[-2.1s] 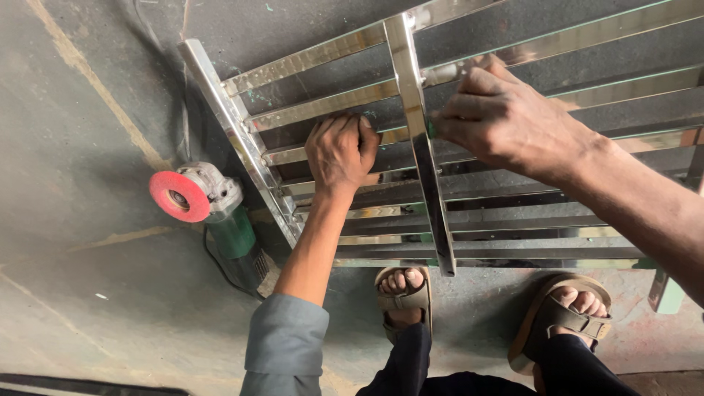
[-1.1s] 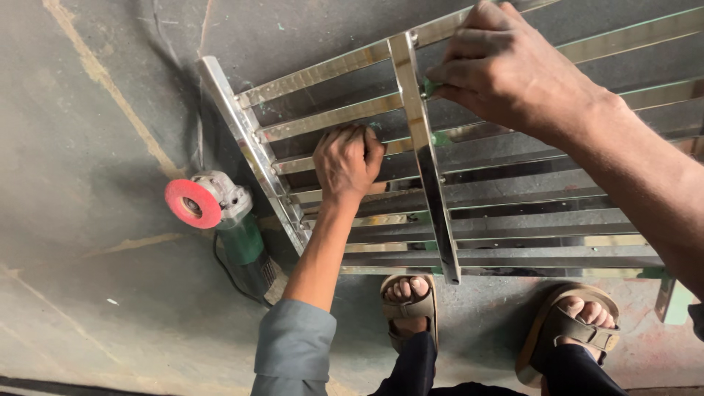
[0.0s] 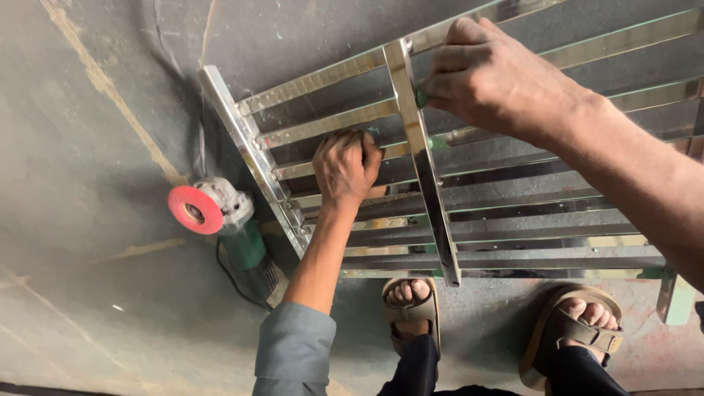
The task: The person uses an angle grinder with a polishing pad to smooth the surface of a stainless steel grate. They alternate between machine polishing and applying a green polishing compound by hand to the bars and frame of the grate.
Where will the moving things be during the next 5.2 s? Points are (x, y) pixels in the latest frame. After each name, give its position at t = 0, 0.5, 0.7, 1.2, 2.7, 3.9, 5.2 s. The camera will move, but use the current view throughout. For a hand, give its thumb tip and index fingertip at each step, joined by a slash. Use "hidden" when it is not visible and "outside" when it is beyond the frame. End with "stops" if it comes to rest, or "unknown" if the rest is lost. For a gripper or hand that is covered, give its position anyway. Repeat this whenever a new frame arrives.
green polishing compound chunk: (422, 97) (424, 104) (421, 90) (420, 32) (410, 26) (415, 36) (412, 29)
right hand: (428, 99)/(426, 88) (442, 107)/(440, 97) (434, 96)/(437, 85) (426, 45)/(426, 34) (419, 41)/(417, 14) (422, 44)/(424, 26) (415, 39)/(416, 18)

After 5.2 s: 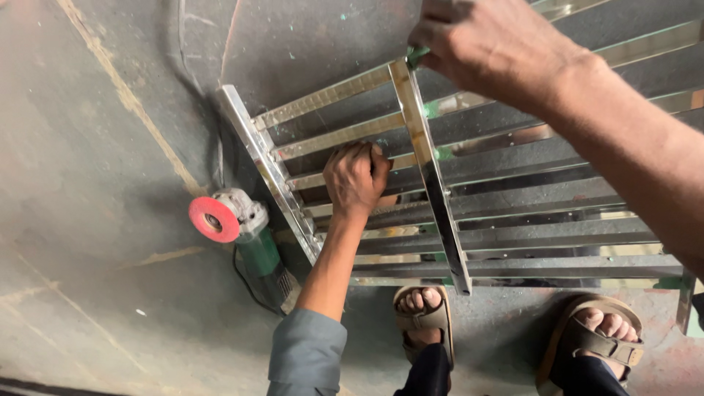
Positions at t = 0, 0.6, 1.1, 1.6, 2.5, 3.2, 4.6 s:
green polishing compound chunk: (416, 54) (415, 54) (412, 61) (414, 56) (416, 53) (547, 86) (410, 29)
right hand: (419, 63)/(420, 44) (419, 59)/(430, 39) (419, 65)/(421, 52) (423, 75)/(423, 64) (432, 58)/(425, 56) (547, 103)/(558, 65) (427, 36)/(426, 19)

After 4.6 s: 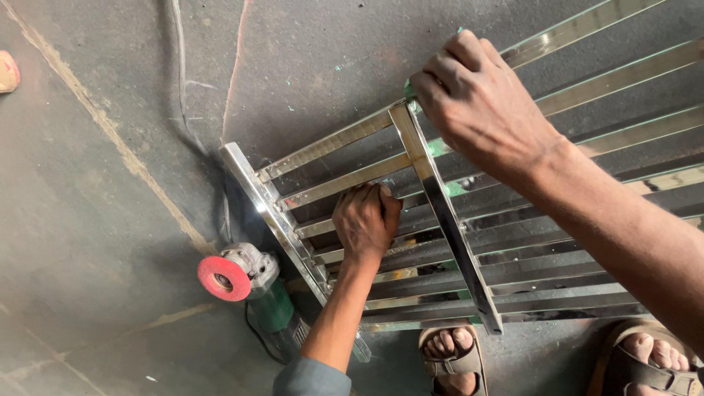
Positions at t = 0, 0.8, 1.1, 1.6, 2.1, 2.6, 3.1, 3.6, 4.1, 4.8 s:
green angle grinder with red polishing pad: (267, 298) (267, 298) (267, 298) (267, 298) (267, 298) (267, 298) (267, 298) (244, 273) (231, 308) (538, 394)
green polishing compound chunk: (410, 89) (547, 116) (581, 283) (513, 343) (493, 347) (487, 343) (492, 267) hidden hidden hidden
left hand: (382, 188)/(385, 195) (383, 187)/(384, 195) (379, 183)/(379, 194) (343, 238)/(338, 224) (446, 277)/(435, 237) (501, 277)/(485, 225) (355, 246)/(348, 243) (275, 287)/(238, 282) (267, 335)/(242, 318) outside/(456, 386)
right hand: (427, 94)/(424, 79) (562, 136)/(552, 117) (589, 313)/(565, 284) (535, 369)/(521, 345) (521, 372)/(504, 348) (511, 366)/(499, 340) (513, 298)/(511, 270) (515, 356)/(494, 339) outside/(448, 377) outside/(513, 353)

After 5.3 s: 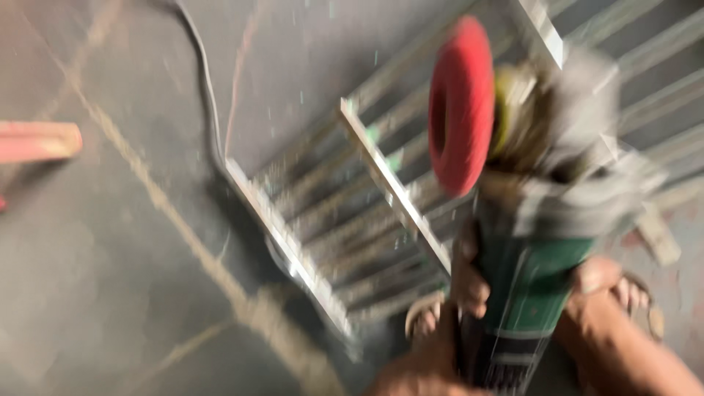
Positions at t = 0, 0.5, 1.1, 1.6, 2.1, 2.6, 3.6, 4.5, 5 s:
green angle grinder with red polishing pad: (533, 247) (473, 183) (389, 155) (387, 139) (390, 142) (412, 147) (410, 145) (423, 136) (395, 158)
left hand: (492, 370)/(467, 281) (484, 335)/(460, 250) (434, 263)/(432, 241) (416, 237)/(424, 219) (423, 254)/(419, 238) (454, 265)/(433, 236) (440, 255)/(438, 229) (461, 249)/(443, 223) (379, 263)/(409, 255)
right hand: (607, 280)/(475, 191) (455, 214)/(448, 178) (367, 198)/(401, 147) (360, 194)/(399, 135) (361, 191)/(402, 133) (372, 203)/(410, 142) (378, 200)/(414, 137) (374, 198)/(411, 136) (370, 201)/(408, 141)

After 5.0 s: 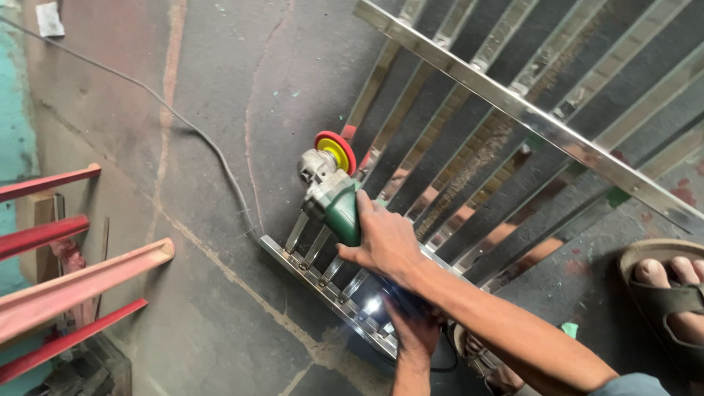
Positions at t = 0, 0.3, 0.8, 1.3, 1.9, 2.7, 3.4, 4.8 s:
green angle grinder with red polishing pad: (345, 213) (347, 215) (347, 220) (340, 217) (324, 290) (258, 309) (283, 288) (287, 299)
green polishing compound chunk: (569, 329) (569, 329) (569, 329) (569, 329) (569, 329) (540, 303) (512, 278) (307, 149)
left hand: (382, 295)/(418, 279) (416, 291)/(409, 266) (393, 288)/(419, 278) (422, 298)/(383, 269) (436, 343)/(423, 303) (303, 325)/(271, 321) (311, 306)/(281, 316) (315, 308)/(287, 324)
right hand: (339, 251)/(361, 192) (343, 254)/(362, 195) (342, 255)/(360, 197) (338, 254)/(357, 193) (330, 320)/(314, 267) (499, 274)/(472, 254) (506, 281)/(490, 268) (308, 144)/(307, 137)

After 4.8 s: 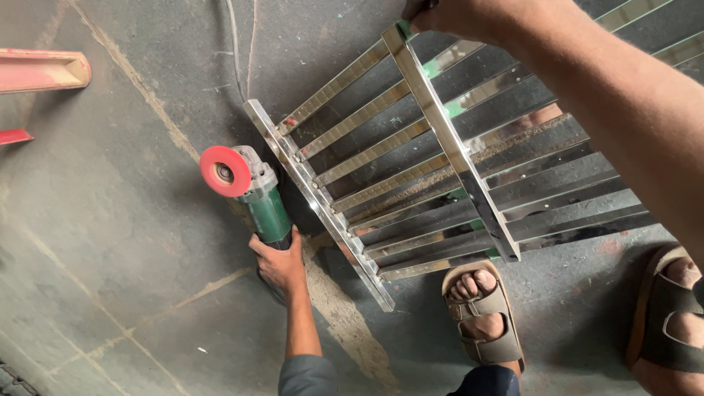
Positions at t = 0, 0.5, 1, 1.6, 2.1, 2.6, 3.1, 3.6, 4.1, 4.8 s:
green angle grinder with red polishing pad: (264, 207) (264, 209) (266, 209) (274, 196) (298, 233) (633, 235) outside (543, 248) (512, 235) (519, 226)
green polishing compound chunk: (404, 26) hidden hidden (685, 306) (568, 320) hidden hidden hidden hidden hidden
left hand: (295, 228)/(257, 235) (297, 227)/(257, 233) (298, 228)/(259, 234) (300, 228)/(263, 228) (339, 280)/(315, 250) (615, 395)/(555, 279) outside/(616, 310) (612, 379)/(611, 307) (584, 347)/(603, 306) (589, 349)/(582, 281)

